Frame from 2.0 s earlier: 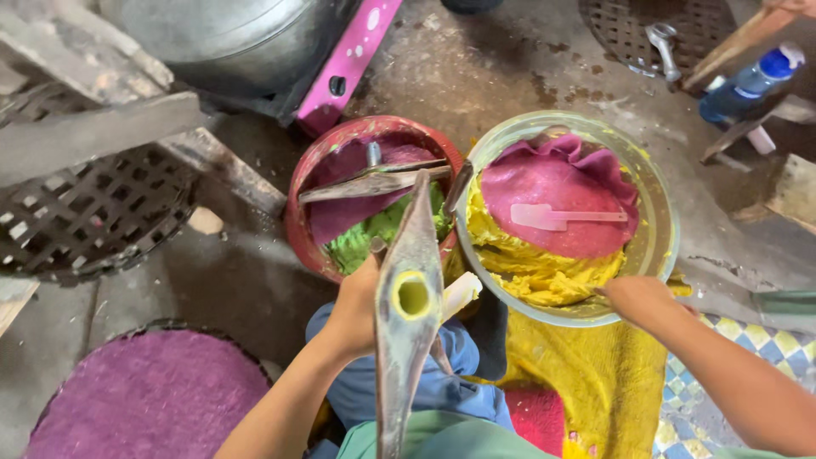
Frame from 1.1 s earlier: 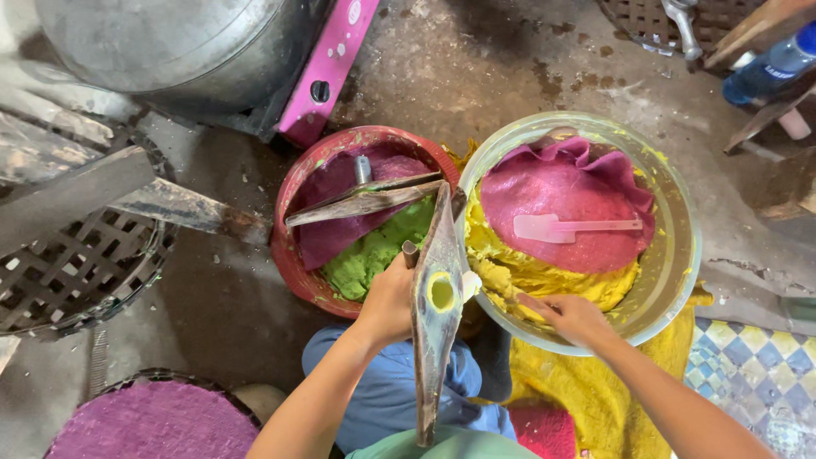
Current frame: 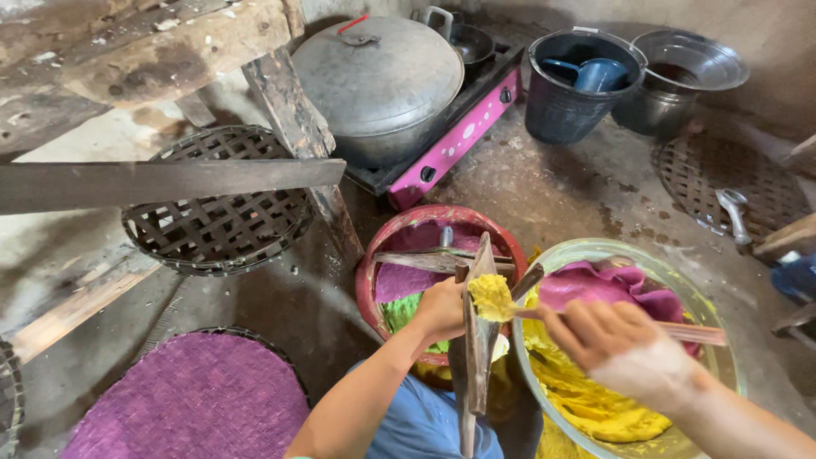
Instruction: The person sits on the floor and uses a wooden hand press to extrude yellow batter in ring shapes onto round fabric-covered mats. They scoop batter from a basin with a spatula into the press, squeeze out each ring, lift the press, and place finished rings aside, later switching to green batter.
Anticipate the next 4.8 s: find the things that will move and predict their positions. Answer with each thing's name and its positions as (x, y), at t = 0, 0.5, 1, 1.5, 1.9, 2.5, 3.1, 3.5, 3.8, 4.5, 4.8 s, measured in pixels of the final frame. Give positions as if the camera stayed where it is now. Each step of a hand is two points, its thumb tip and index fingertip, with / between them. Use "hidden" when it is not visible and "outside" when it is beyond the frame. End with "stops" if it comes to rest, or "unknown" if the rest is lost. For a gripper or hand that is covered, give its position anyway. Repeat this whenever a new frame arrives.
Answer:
wooden press half with batter barrel: (481, 316) (483, 319) (437, 316) (440, 311) (455, 314) (414, 271) (420, 275) (386, 271) (195, 347) outside outside
wooden press half with white plunger: (467, 370) (458, 369) (452, 373) (454, 360) (439, 367) (450, 332) (450, 334) (428, 333) (333, 405) outside outside
long wooden batter spatula: (606, 324) (623, 302) (602, 290) (604, 300) (569, 295) (502, 311) (504, 300) (551, 325) hidden hidden hidden
left hand: (488, 309)/(482, 293) (492, 321)/(484, 299) (449, 288)/(459, 280) (449, 310)/(449, 290) (457, 316)/(452, 295) (428, 265)/(423, 255) (433, 270)/(428, 258) (399, 255)/(404, 248) (246, 355)/(248, 329) outside outside
right hand: (584, 339)/(547, 303) (578, 322)/(566, 308) (572, 299)/(579, 277) (571, 319)/(567, 291) (504, 321)/(495, 299) (512, 324)/(515, 307) (504, 311)/(510, 297) (554, 335)/(558, 314) (405, 339)/(389, 302) outside outside

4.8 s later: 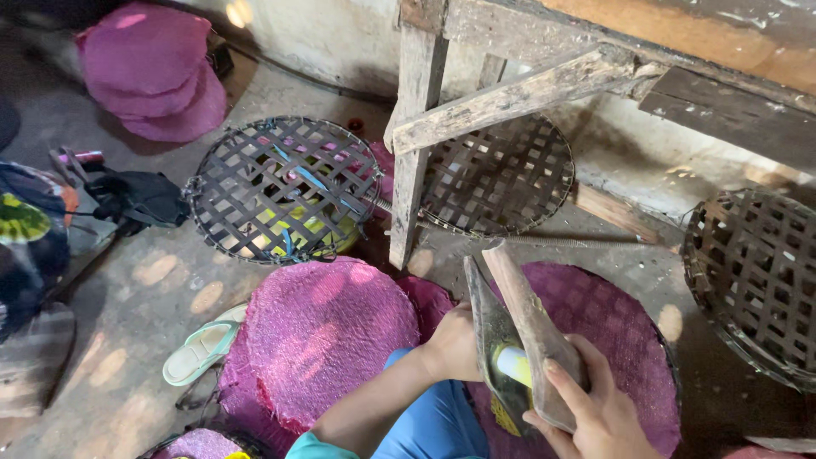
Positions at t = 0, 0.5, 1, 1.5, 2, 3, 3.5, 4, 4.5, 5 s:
wooden press half with batter barrel: (495, 354) (508, 333) (527, 347) (501, 340) (515, 342) hidden hidden (464, 273) (521, 284) (510, 291)
wooden press half with white plunger: (542, 351) (554, 335) (572, 340) (529, 325) (539, 332) (454, 278) (451, 273) (487, 272) (549, 273) (528, 279)
white plastic ring mold: (493, 345) (493, 345) (493, 345) (493, 345) (493, 345) (490, 342) (503, 290) stops
left hand: (512, 368)/(522, 329) (511, 359)/(531, 302) (457, 219)/(508, 208) (425, 216)/(465, 212) (444, 222)/(477, 228) (482, 298)/(486, 264) (482, 294)/(485, 257) (495, 288)/(497, 254) (450, 157)/(504, 145) (441, 173)/(478, 171)
right hand: (529, 418)/(551, 361) (587, 399)/(565, 375) (615, 377)/(586, 392) (564, 364)/(559, 378) (590, 377)/(578, 378) (506, 327)/(515, 329) (526, 285)/(534, 296) (525, 292)/(511, 290) (582, 296)/(556, 326) (561, 298)/(569, 313)

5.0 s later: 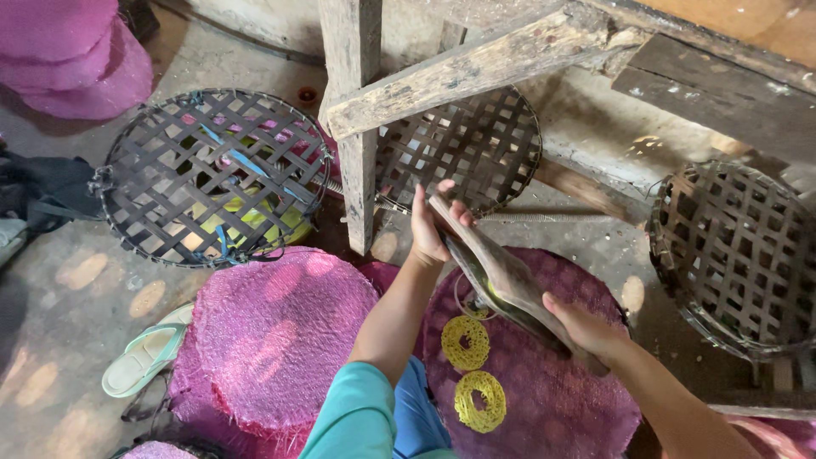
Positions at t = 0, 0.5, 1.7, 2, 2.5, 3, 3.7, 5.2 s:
wooden press half with batter barrel: (491, 293) (503, 286) (441, 356) (424, 375) (485, 419) (675, 434) outside outside
wooden press half with white plunger: (510, 280) (520, 272) (398, 320) (393, 335) (459, 360) outside outside outside
white plastic ring mold: (477, 295) (477, 295) (481, 294) (510, 308) (529, 424) stops
left hand: (414, 169)/(456, 165) (430, 167)/(464, 172) (424, 321)/(409, 285) (422, 331)/(410, 302) (494, 379)/(491, 356) outside/(674, 433) outside outside
right hand: (544, 295)/(550, 306) (551, 290)/(554, 298) (494, 279)/(502, 283) (534, 302)/(540, 306) (550, 414)/(557, 413) outside unknown

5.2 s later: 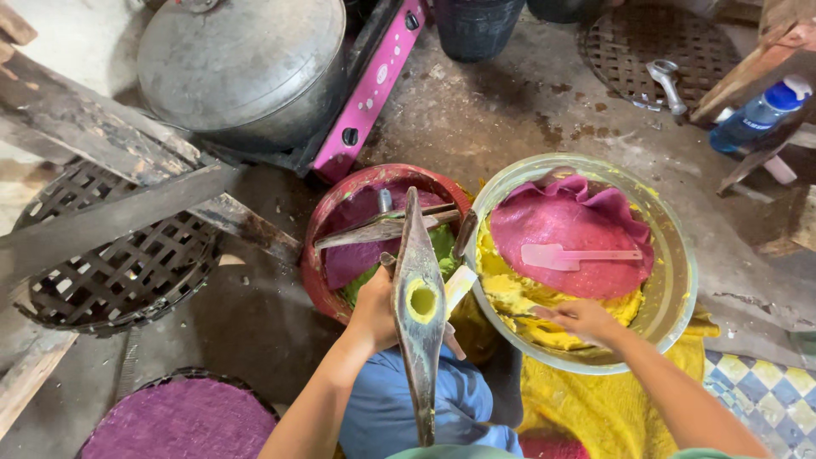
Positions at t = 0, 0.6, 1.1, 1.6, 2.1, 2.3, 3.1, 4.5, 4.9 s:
wooden press half with batter barrel: (422, 300) (399, 322) (350, 299) (375, 300) (319, 318) (346, 305) (334, 312) (273, 309) outside
wooden press half with white plunger: (451, 312) (393, 357) (381, 348) (391, 365) (377, 362) (389, 348) (372, 356) (349, 348) outside
long wooden batter spatula: (548, 315) (521, 232) (478, 280) (465, 299) (445, 283) (444, 276) (452, 294) (455, 313) hidden
left hand: (433, 312)/(423, 271) (410, 328)/(405, 295) (362, 295)/(352, 276) (386, 313)/(374, 284) (325, 290)/(345, 280) (348, 299)/(342, 287) (330, 308)/(325, 296) (275, 300)/(284, 285) outside/(137, 437)
right hand: (539, 314)/(540, 315) (513, 265)/(483, 239) (447, 290)/(443, 262) (416, 325)/(390, 311) (432, 298)/(436, 276) (429, 294)/(431, 268) (428, 305)/(393, 297) (462, 314)/(454, 302) (422, 372)/(397, 343)

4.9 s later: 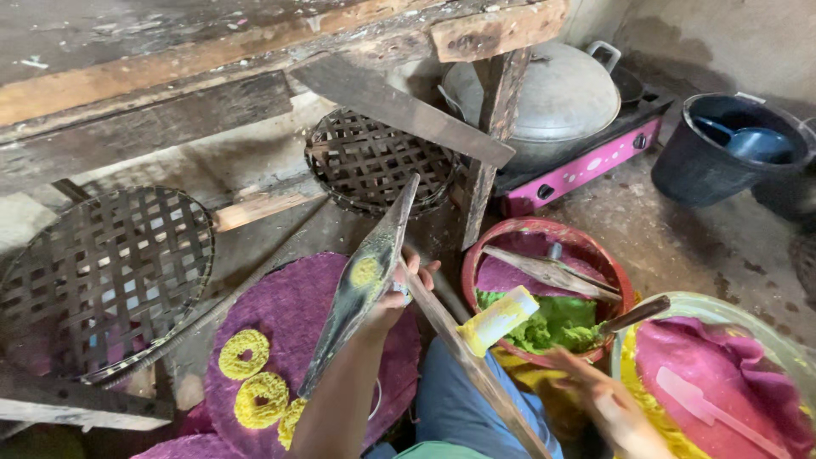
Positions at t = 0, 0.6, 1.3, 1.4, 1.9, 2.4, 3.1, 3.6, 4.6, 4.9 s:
wooden press half with batter barrel: (365, 274) (297, 376) (328, 365) (328, 372) (363, 373) (355, 385) (353, 396) (301, 358) outside (259, 439)
wooden press half with white plunger: (472, 351) (362, 298) (356, 334) (372, 329) (386, 330) (368, 352) (365, 369) (318, 332) (212, 431) (229, 411)
white plastic ring mold: (370, 399) (370, 399) (370, 399) (370, 399) (370, 399) (370, 399) (370, 399) (370, 399) (313, 358) (313, 360)
left hand: (400, 299)/(400, 274) (315, 385)/(301, 351) (340, 380)/(324, 338) (299, 389)/(293, 318) (235, 306)/(266, 265) (205, 340)/(241, 307) (213, 346)/(256, 325) (317, 352)/(292, 323) (242, 421)/(226, 393) (248, 410)/(229, 383)
right hand: (591, 379)/(558, 351) (378, 357)/(369, 286) (405, 369)/(375, 339) (427, 357)/(383, 366) (443, 334)/(424, 368) (429, 357)/(426, 366) (414, 383)/(411, 370) (356, 359)/(346, 339) (319, 331)/(328, 328) (319, 337)/(330, 328)

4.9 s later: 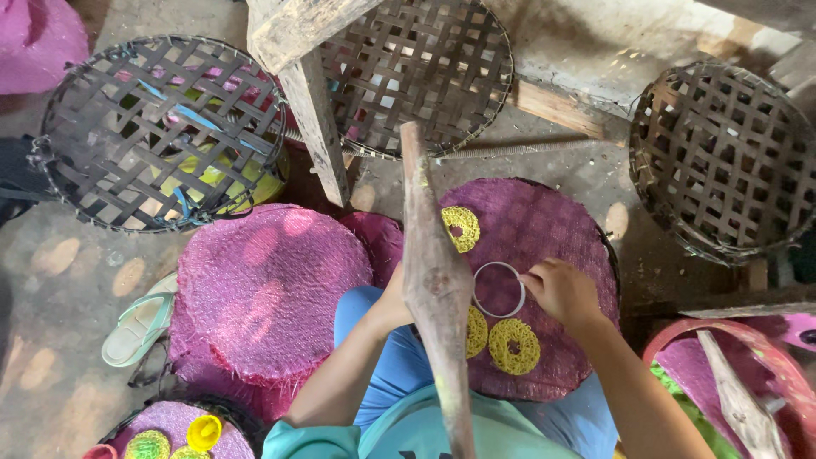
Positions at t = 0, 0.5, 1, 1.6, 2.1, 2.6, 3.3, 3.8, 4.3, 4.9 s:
wooden press half with batter barrel: (444, 324) (437, 263) (494, 277) (534, 296) (520, 278) (506, 297) hidden hidden hidden (691, 431)
wooden press half with white plunger: (437, 280) (467, 290) (533, 275) (565, 287) (538, 265) (524, 285) (436, 270) (420, 266) (434, 268) outside
white plastic ring mold: (498, 289) (503, 291) (501, 292) (500, 294) (500, 294) (500, 294) (501, 295) (514, 253) (508, 244) (530, 264)
left hand: (452, 296)/(452, 259) (476, 303)/(478, 272) (487, 295)/(488, 256) (459, 164)/(507, 160) (440, 141)/(483, 147) (425, 170)/(468, 182) (469, 276)/(468, 249) (457, 276)/(454, 244) (461, 283)/(457, 248) (644, 411)/(653, 397)
right hand: (520, 278)/(531, 277) (518, 284)/(527, 281) (568, 327)/(515, 331) (598, 307)/(573, 329) (569, 284)/(561, 298) (557, 309)/(548, 326) (527, 282)/(535, 283) (536, 245)/(542, 248) (530, 234)/(548, 235) outside

